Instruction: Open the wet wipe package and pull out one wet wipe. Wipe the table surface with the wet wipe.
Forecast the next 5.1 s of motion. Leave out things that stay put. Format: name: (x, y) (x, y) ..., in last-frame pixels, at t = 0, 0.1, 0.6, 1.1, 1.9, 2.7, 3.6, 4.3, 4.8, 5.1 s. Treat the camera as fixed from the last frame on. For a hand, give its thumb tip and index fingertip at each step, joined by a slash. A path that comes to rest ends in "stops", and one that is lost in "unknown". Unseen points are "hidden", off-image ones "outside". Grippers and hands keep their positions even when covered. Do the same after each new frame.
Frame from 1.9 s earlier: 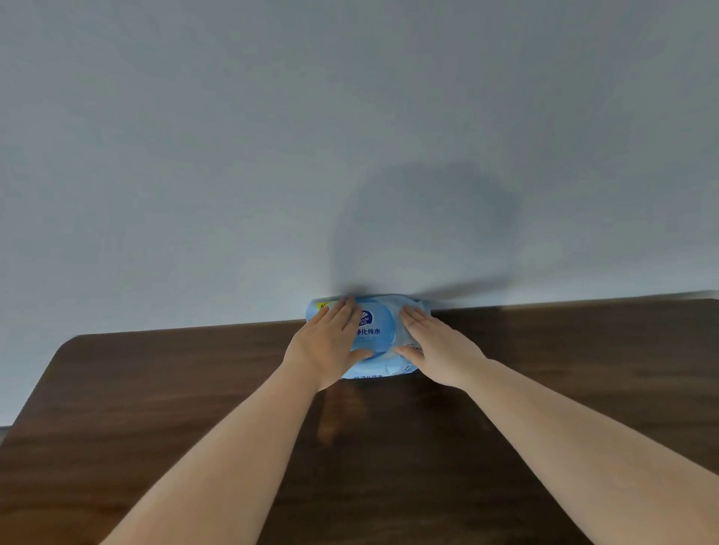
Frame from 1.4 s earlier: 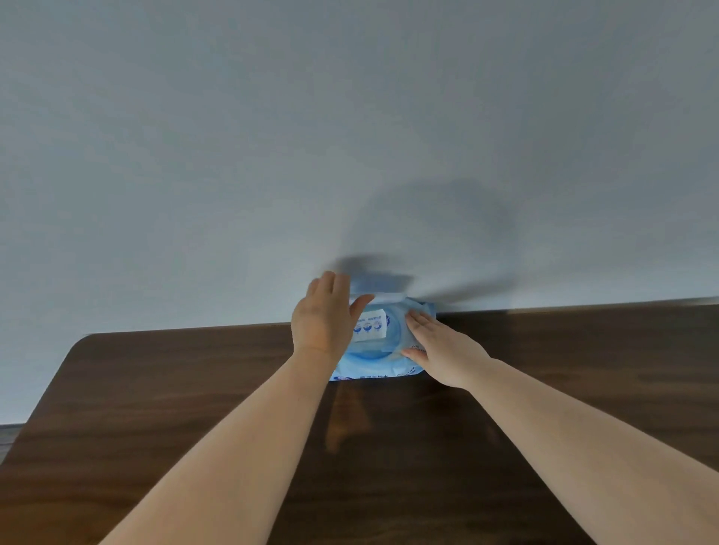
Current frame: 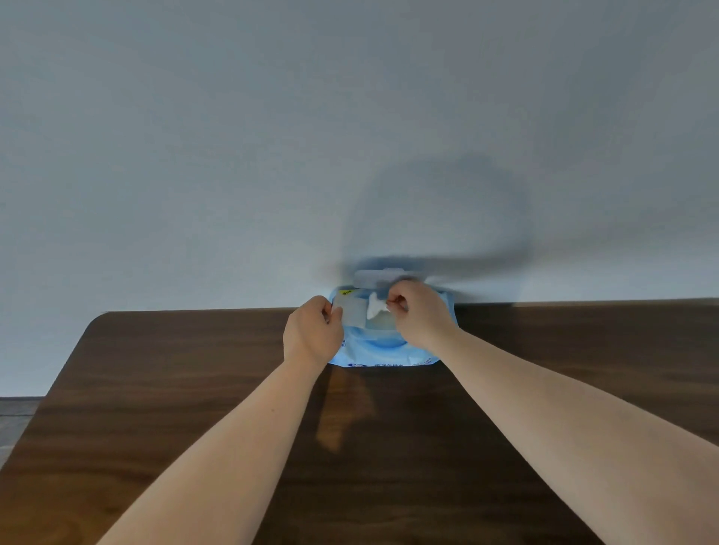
white wet wipe: (377, 306) (383, 306) (399, 305) (364, 323) (119, 418) (83, 432) (415, 423) outside outside outside
left hand: (333, 306)/(326, 323) (333, 306)/(326, 322) (401, 295)/(391, 314) (348, 310)/(347, 321) (107, 497)/(60, 476) (120, 539)/(44, 509) (323, 501)/(284, 430) (666, 497)/(623, 411) (664, 489)/(625, 405) (664, 492)/(619, 405)
right hand: (394, 302)/(393, 308) (398, 297)/(397, 298) (407, 297)/(402, 298) (366, 316)/(365, 321) (112, 420)/(126, 422) (47, 460)/(74, 400) (390, 430)/(415, 383) outside outside (715, 447)/outside

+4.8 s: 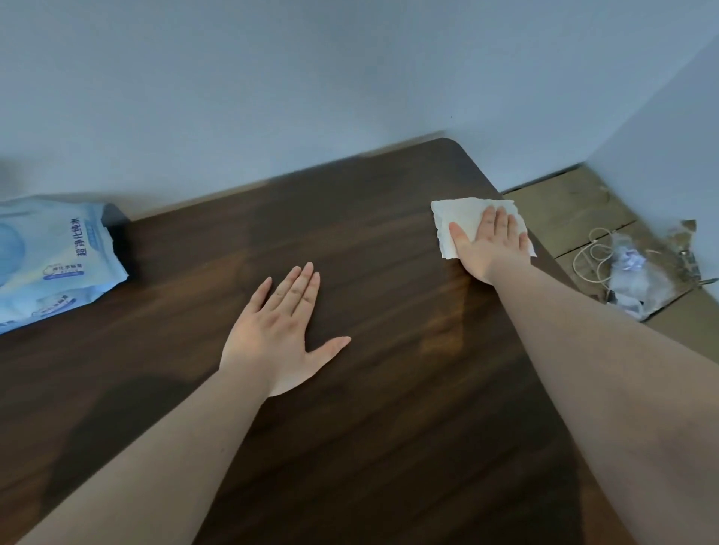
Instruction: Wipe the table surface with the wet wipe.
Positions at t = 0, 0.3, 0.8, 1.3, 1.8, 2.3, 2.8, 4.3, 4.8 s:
white wet wipe: (480, 228) (431, 268) (123, 358) outside outside outside (72, 371) (471, 292) (194, 406)
left hand: (347, 328)/(315, 261) (346, 331)/(313, 264) outside outside outside outside outside (293, 367)/(242, 298) outside
right hand: (456, 225)/(491, 208) (404, 270)/(436, 240) (79, 383)/(110, 312) outside outside outside (22, 399)/(59, 318) (444, 296)/(474, 263) (160, 444)/(180, 359)

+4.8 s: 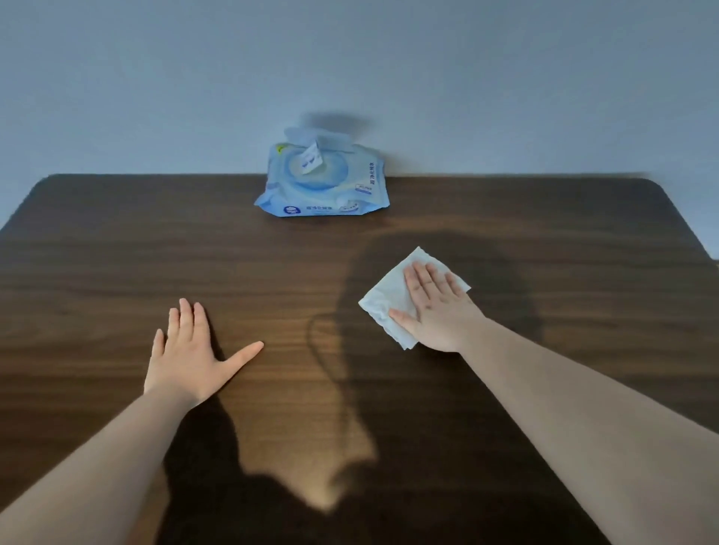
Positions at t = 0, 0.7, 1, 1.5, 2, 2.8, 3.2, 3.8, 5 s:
white wet wipe: (412, 296) (143, 276) (83, 275) (129, 279) (316, 294) (672, 349) (675, 355) (346, 323) (44, 326)
left hand: (259, 342)/(197, 299) (149, 357)/(84, 318) (150, 359)/(88, 317) (151, 361)/(95, 318) (211, 348)/(165, 299) (492, 351)/(458, 281) (489, 349)/(455, 280) (215, 386)/(157, 329) (102, 415)/(52, 367)
right hand: (392, 306)/(409, 265) (119, 295)/(133, 254) (57, 293)/(69, 253) (105, 296)/(118, 256) (295, 304)/(314, 262) (643, 338)/(687, 325) (643, 344)/(686, 329) (322, 335)/(343, 287) (12, 347)/(33, 299)

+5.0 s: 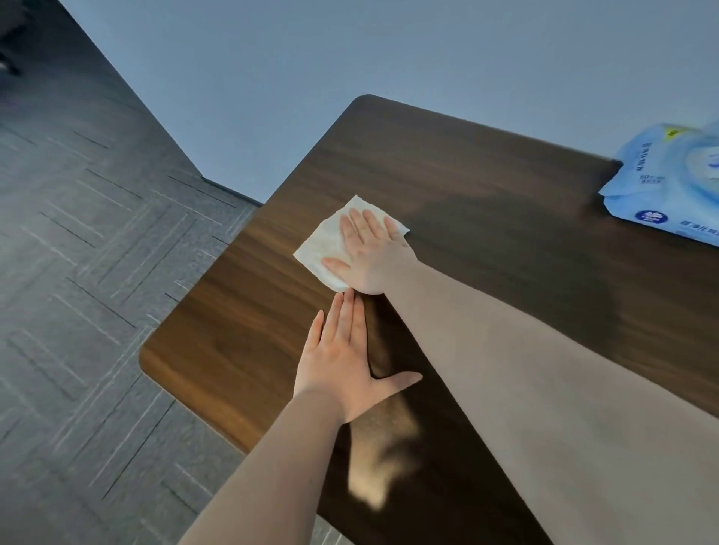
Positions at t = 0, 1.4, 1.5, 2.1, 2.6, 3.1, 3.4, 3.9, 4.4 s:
white wet wipe: (349, 243) outside outside outside outside (452, 357) (350, 316) (346, 317) (610, 430)
left hand: (418, 369)/(360, 289) outside outside outside outside/(626, 407) (337, 418)/(291, 322) (334, 410)/(291, 319) (336, 409)/(294, 320) (520, 491)/(475, 367)
right hand: (329, 254)/(345, 213) outside outside outside outside (422, 368)/(458, 318) (319, 330)/(352, 281) (317, 328)/(348, 280) (575, 432)/(622, 384)

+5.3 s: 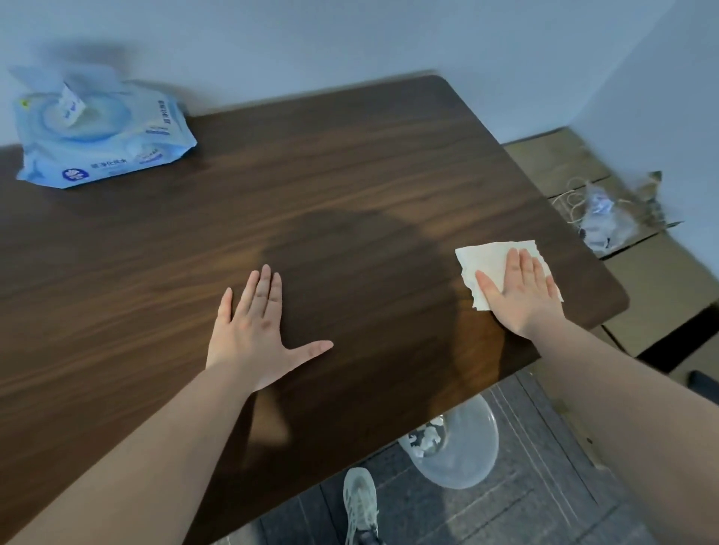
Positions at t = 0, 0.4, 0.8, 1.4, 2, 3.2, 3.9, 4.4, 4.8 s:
white wet wipe: (506, 273) (487, 286) (319, 328) outside outside (274, 387) (521, 290) (573, 328) (568, 393)
left hand: (329, 336)/(274, 267) (326, 338)/(273, 270) (168, 432)/(103, 359) outside outside (148, 433)/(100, 362) (416, 312)/(386, 253) (563, 319)/(543, 264) (600, 324)/(580, 269)
right hand: (481, 273)/(513, 249) (462, 285)/(496, 260) (288, 344)/(319, 291) outside outside (240, 413)/(266, 342) (500, 290)/(529, 263) (564, 328)/(585, 301) (577, 404)/(569, 411)

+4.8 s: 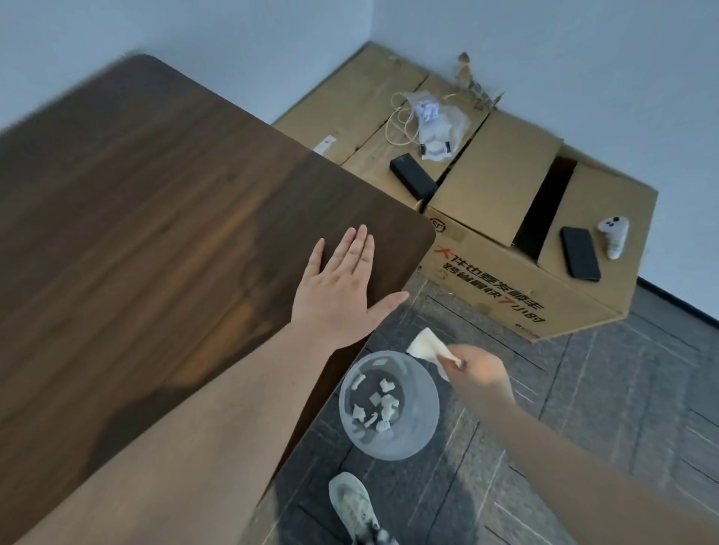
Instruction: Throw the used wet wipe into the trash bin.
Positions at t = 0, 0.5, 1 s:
white wet wipe: (431, 351) (390, 390) (378, 381)
right hand: (443, 356)/(437, 370) (404, 396)/(403, 402) (390, 402)/(399, 383)

